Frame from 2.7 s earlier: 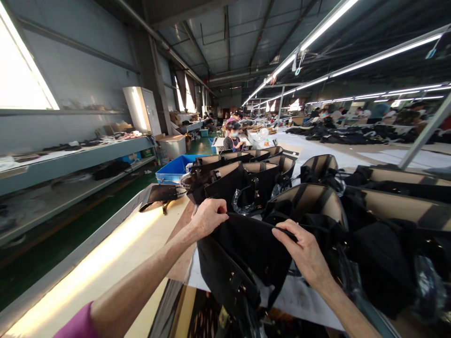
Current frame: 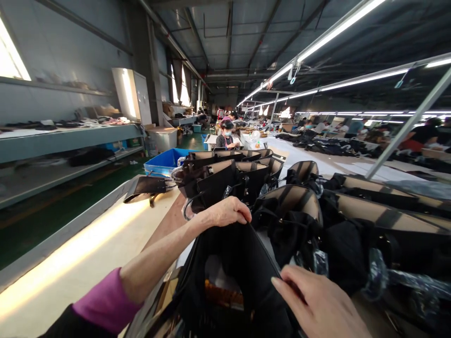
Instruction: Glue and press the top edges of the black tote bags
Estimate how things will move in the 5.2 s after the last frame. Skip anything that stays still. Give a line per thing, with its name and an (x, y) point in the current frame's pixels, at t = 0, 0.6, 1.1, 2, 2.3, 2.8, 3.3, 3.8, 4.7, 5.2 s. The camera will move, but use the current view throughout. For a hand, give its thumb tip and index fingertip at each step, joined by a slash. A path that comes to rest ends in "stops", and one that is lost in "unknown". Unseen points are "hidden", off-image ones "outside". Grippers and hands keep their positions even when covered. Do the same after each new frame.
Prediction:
black tote bag: (236, 272) (240, 273) (236, 265) (234, 260) (232, 261) (217, 264) (222, 267) (238, 256) (245, 253) (246, 253)
left hand: (244, 223)/(250, 225) (218, 230)/(214, 199) (207, 215)/(219, 214) (213, 211)/(219, 210) (214, 212)/(220, 209) (212, 216)/(217, 203) (176, 271)/(184, 256) (199, 226)/(209, 210) (224, 224)/(226, 223) (231, 232)/(235, 238)
right hand: (277, 277)/(288, 299) (245, 227)/(242, 227) (245, 220)/(240, 223) (230, 216)/(228, 215) (225, 212)/(227, 217) (218, 215)/(214, 206) (225, 213)/(220, 216) (261, 220)/(259, 226) (258, 222)/(257, 222) (257, 224)/(255, 221)

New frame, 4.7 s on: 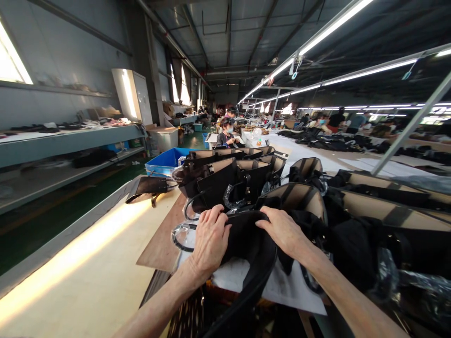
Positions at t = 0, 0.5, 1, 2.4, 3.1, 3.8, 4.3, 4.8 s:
black tote bag: (248, 253) (249, 254) (242, 256) (231, 257) (231, 255) (237, 258) (251, 268) (246, 267)
left hand: (226, 224)/(228, 223) (233, 233)/(237, 239) (223, 226)/(230, 225) (211, 224)/(215, 224) (213, 223)/(217, 226) (241, 218)/(242, 222) (234, 225)/(238, 228) (216, 225)/(219, 231)
right hand: (261, 222)/(260, 222) (260, 223)/(258, 221) (253, 229)/(239, 216) (246, 218)/(249, 225) (246, 217)/(250, 222) (253, 221)/(254, 207) (289, 245)/(271, 237) (267, 223)/(257, 229)

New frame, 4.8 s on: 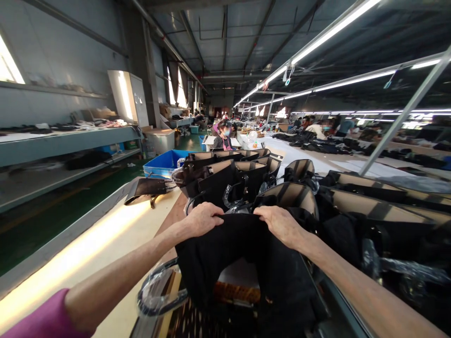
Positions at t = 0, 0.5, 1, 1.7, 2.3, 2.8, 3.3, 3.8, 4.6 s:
left hand: (219, 221)/(222, 227) (223, 217)/(234, 214) (236, 213)/(240, 214) (231, 219)/(231, 213) (235, 218)/(235, 220) (241, 213)/(240, 216) (241, 211)/(238, 219) (236, 207)/(235, 215) (248, 209)/(248, 213)
right hand: (265, 219)/(257, 224) (266, 219)/(259, 226) (262, 218)/(254, 221) (243, 213)/(240, 214) (249, 211)/(246, 217) (246, 210)/(244, 216) (247, 211)/(244, 215) (258, 218)/(261, 216) (252, 209)/(252, 215)

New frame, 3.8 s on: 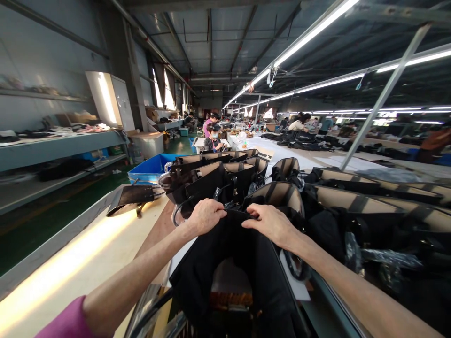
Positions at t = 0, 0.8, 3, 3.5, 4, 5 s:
black tote bag: (236, 263) (240, 268) (215, 277) (213, 254) (210, 256) (222, 262)
left hand: (223, 212)/(222, 220) (235, 213)/(236, 217) unknown
right hand: (245, 222)/(248, 219) (240, 212)/(240, 218) (252, 245)/(250, 248) (253, 243)/(249, 241) unknown

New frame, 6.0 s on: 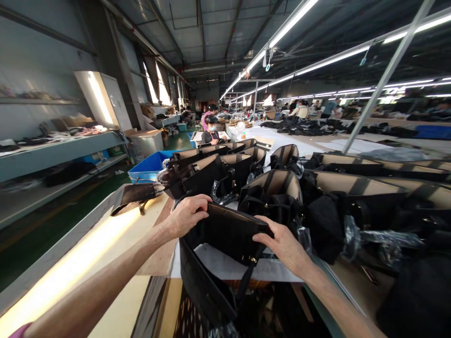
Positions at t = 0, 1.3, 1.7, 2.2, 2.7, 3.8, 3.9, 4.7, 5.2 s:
left hand: (206, 213)/(202, 219) (206, 208)/(204, 210) (206, 208)/(205, 210) (205, 209)/(206, 210) (198, 210)/(203, 206) (201, 207)/(205, 207) (201, 207)/(205, 206) (199, 206)/(204, 209) (215, 202)/(220, 203)
right hand: (256, 233)/(252, 218) (250, 218)/(249, 220) (239, 214)/(239, 218) (229, 210)/(227, 213) (226, 208)/(223, 210) (208, 203)/(210, 208) (208, 203)/(210, 208) (253, 220)/(260, 235) (258, 257)/(264, 274)

